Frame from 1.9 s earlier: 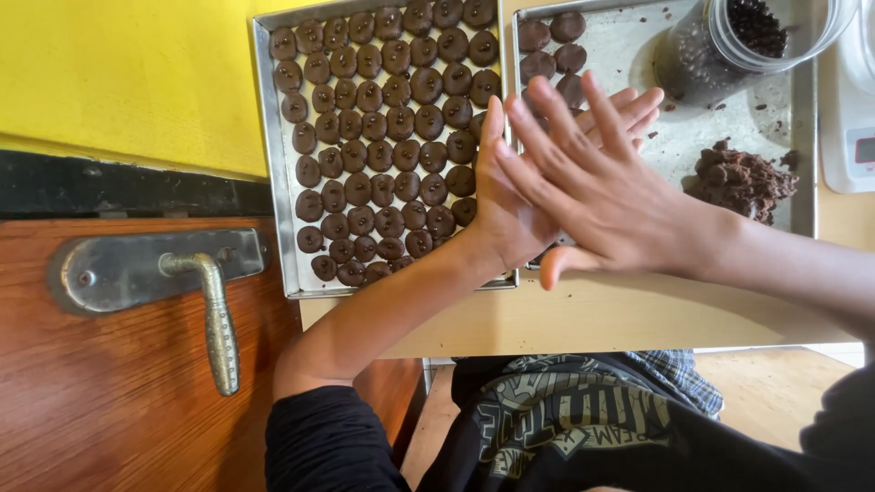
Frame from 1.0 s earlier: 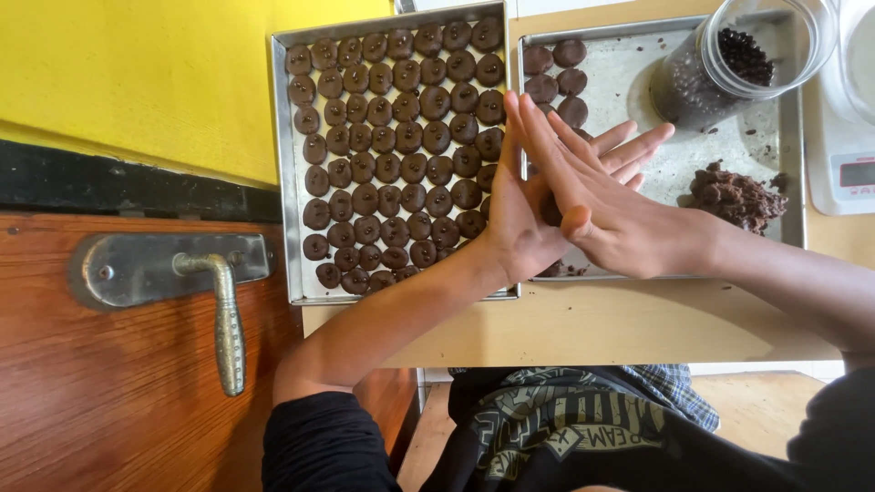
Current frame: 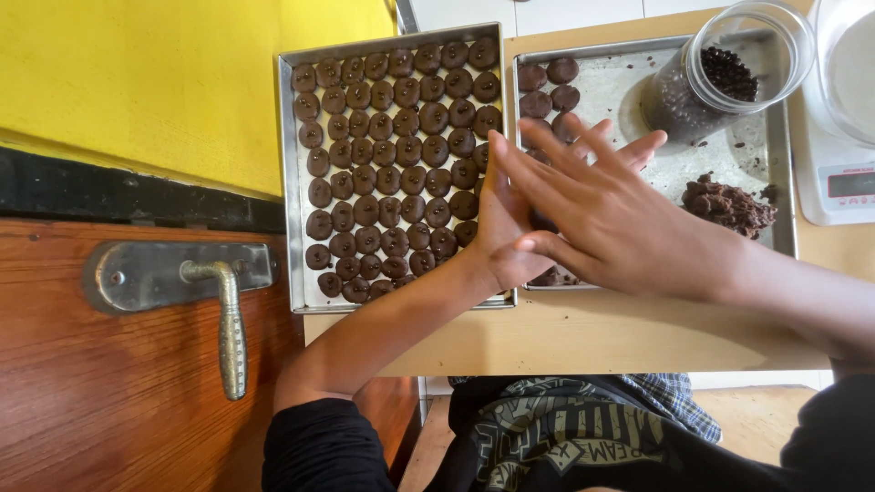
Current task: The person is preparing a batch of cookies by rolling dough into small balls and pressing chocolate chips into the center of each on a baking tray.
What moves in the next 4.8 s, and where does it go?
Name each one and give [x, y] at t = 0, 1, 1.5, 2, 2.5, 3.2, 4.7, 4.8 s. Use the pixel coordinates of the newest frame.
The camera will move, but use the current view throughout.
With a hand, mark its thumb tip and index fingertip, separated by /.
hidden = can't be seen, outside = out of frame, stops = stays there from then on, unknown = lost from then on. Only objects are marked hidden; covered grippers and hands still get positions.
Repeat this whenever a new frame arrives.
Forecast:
round chocolate dough ball: [543, 220] [557, 225] [591, 146] [579, 194] [568, 193] stops
left hand: [485, 125]/[608, 126] [491, 127]/[595, 130] [603, 226]/[613, 237] [578, 354]/[597, 380] [578, 349]/[600, 368] [580, 346]/[596, 348] [564, 296]/[594, 287] [563, 295]/[595, 285]
right hand: [530, 254]/[496, 149] [553, 214]/[555, 221] [582, 138]/[583, 117] [584, 177]/[572, 174] [581, 220]/[568, 178] [578, 210]/[569, 175] [708, 247]/[669, 224] [704, 246]/[676, 229]

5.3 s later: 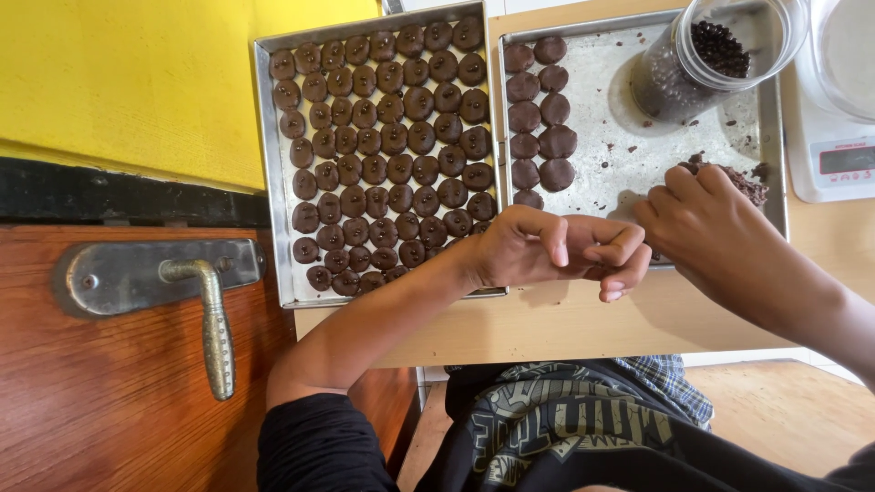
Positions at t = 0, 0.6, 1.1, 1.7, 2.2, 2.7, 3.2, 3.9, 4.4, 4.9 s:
round chocolate dough ball: hidden hidden hidden [671, 178] [533, 204] [527, 188] stops
crumbly chocolate dough chunk: [646, 247] [646, 247] [646, 247] [646, 247] [646, 247] [646, 247] [639, 244] [629, 247] [626, 247] [589, 200]
left hand: [551, 267]/[584, 250] [554, 258]/[584, 238] [557, 250]/[585, 236] [540, 179]/[546, 174] [549, 134]/[622, 149] [539, 125]/[585, 130] [539, 128]/[590, 134] [536, 126]/[590, 134] [536, 126]/[589, 135] [527, 121]/[590, 135]
right hand: [674, 222]/[657, 216] [668, 211]/[665, 224] [681, 195]/[674, 221] [665, 190]/[672, 160] [574, 203]/[549, 195] [669, 234]/[655, 194] [695, 247]/[638, 224] [669, 261]/[619, 237] [668, 240]/[630, 238] [618, 173]/[589, 185]

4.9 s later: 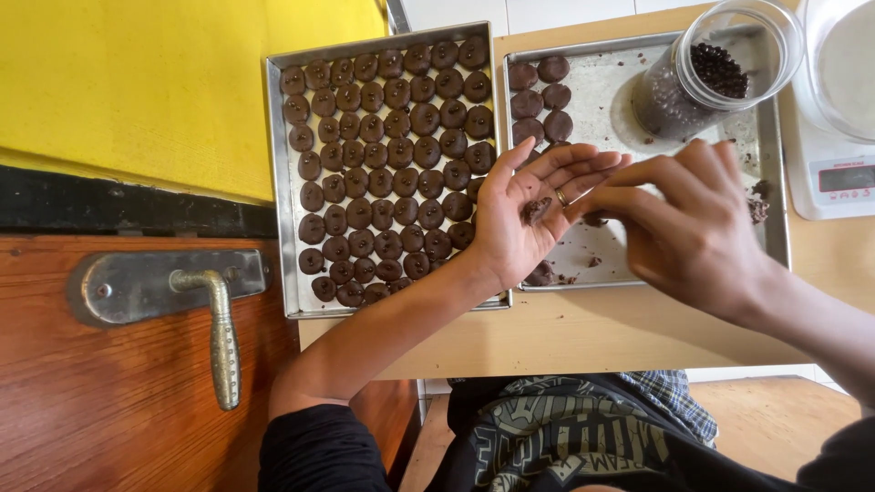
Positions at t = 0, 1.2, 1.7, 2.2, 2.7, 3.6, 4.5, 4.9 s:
round chocolate dough ball: [535, 210] [520, 199] stops
left hand: [533, 141]/[594, 155] [535, 135]/[575, 145] [534, 136]/[577, 146] [535, 137]/[578, 148] [545, 133]/[576, 142] [511, 123]/[572, 137] [528, 132]/[569, 143] [529, 127]/[571, 141]
right hand: [621, 191]/[593, 203] [540, 181]/[531, 194] [555, 189]/[528, 191] [572, 192]/[527, 195] [583, 192]/[579, 187] [623, 233]/[636, 217] [646, 251]/[656, 252] [632, 249]/[650, 237]

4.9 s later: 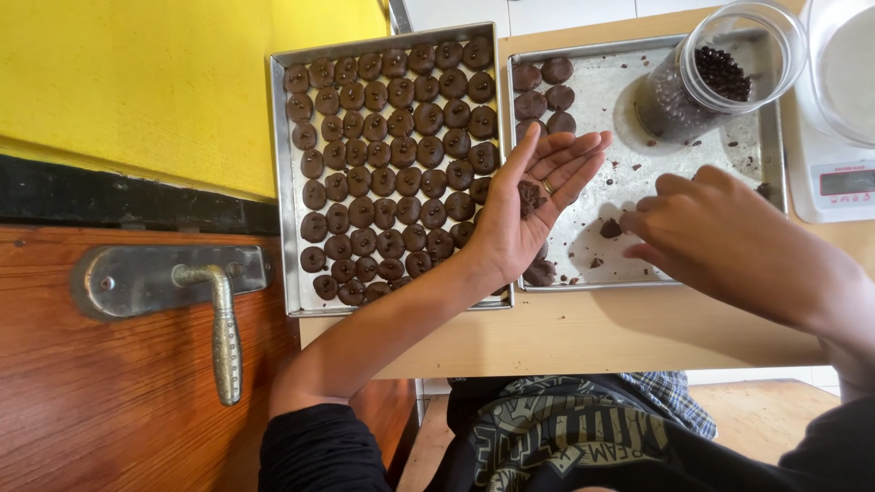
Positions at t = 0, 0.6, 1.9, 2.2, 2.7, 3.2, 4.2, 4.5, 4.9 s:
round chocolate dough ball: [530, 197] [530, 203] hidden [521, 216] [528, 210] hidden hidden hidden [548, 194]
left hand: [535, 126]/[576, 141] [510, 129]/[593, 141] [515, 129]/[578, 137] [511, 130]/[584, 141] [497, 127]/[587, 140] [497, 127]/[589, 136] [501, 120]/[609, 123] [487, 119]/[609, 117] [459, 116]/[603, 115]
right hand: [635, 250]/[653, 238] [546, 231]/[545, 192] [536, 245]/[515, 200] [546, 214]/[520, 199] [532, 215]/[531, 202] [558, 212]/[526, 207] [531, 285]/[511, 219] [552, 298]/[518, 221] [593, 265]/[545, 195]

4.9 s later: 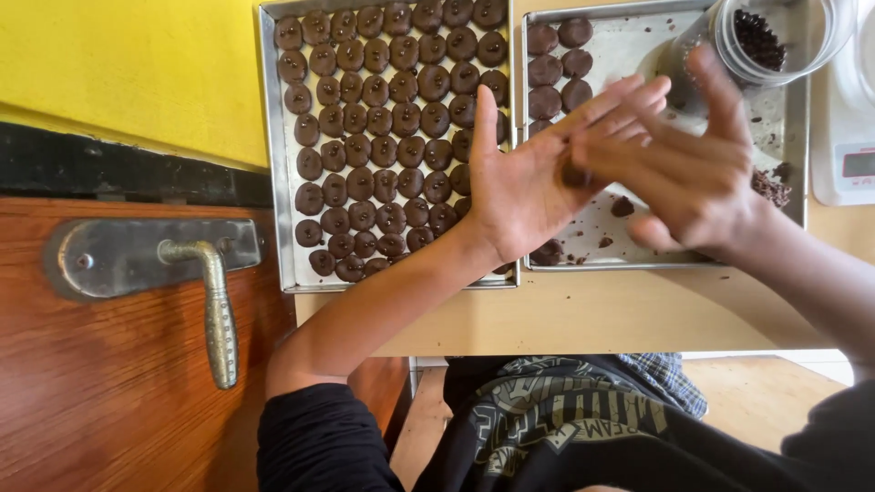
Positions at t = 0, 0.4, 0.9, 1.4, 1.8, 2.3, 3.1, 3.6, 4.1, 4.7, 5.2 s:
round chocolate dough ball: [574, 171] [567, 179] [557, 190] [547, 201] [540, 189] [602, 193] [573, 200] stops
left hand: [480, 79]/[637, 82] [491, 84]/[633, 97] [496, 100]/[583, 46] [511, 133]/[600, 64] [484, 83]/[614, 75] [455, 100]/[548, 86] [465, 102]/[549, 98] [471, 103]/[548, 100] [480, 101]/[550, 104] [492, 105]/[549, 105] [583, 138]/[638, 163]
right hand: [622, 252]/[568, 172] [581, 263]/[534, 160] [521, 274]/[471, 142] [565, 211]/[496, 78] [545, 196]/[536, 164] [601, 186]/[608, 172] [579, 221]/[574, 188] [665, 175]/[677, 130] [634, 213]/[634, 202] [739, 145]/[744, 140] [690, 191]/[717, 158]

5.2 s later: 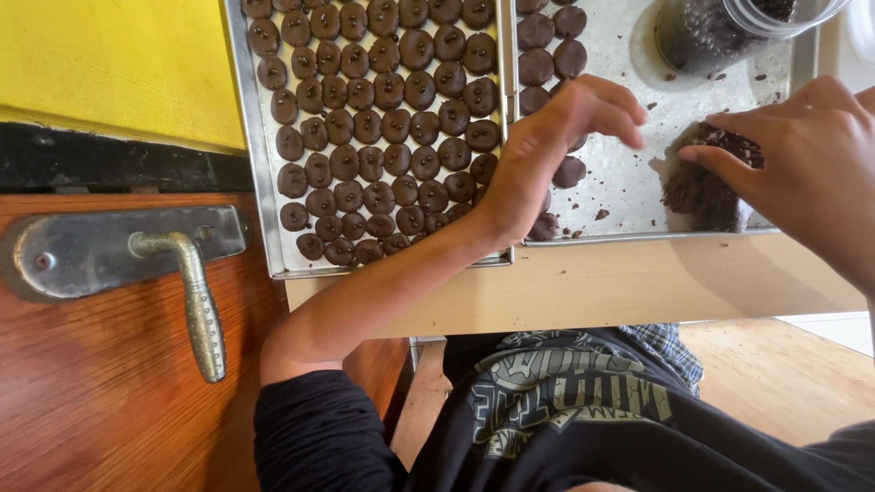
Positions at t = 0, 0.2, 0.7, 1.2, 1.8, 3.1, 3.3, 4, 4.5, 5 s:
rough chocolate dough piece: hidden [673, 143] [673, 143] [673, 143] [672, 137] [539, 152] [542, 141] [542, 152] [542, 160] [537, 164]
left hand: [573, 106]/[634, 131] [643, 170]/[654, 128] [594, 152]/[619, 168] [545, 131]/[586, 148] [546, 124]/[581, 148] [545, 65]/[620, 75] [526, 54]/[594, 69] [487, 53]/[595, 48] [487, 52]/[598, 46] [487, 50]/[608, 46]
right hand: [689, 157]/[718, 120] [689, 155]/[716, 121] [673, 262]/[680, 200] [740, 156]/[762, 106] [687, 151]/[738, 152] [554, 149]/[550, 138] [546, 160]/[540, 131] [540, 146]/[527, 153] [572, 157]/[539, 140] [556, 155]/[541, 149]

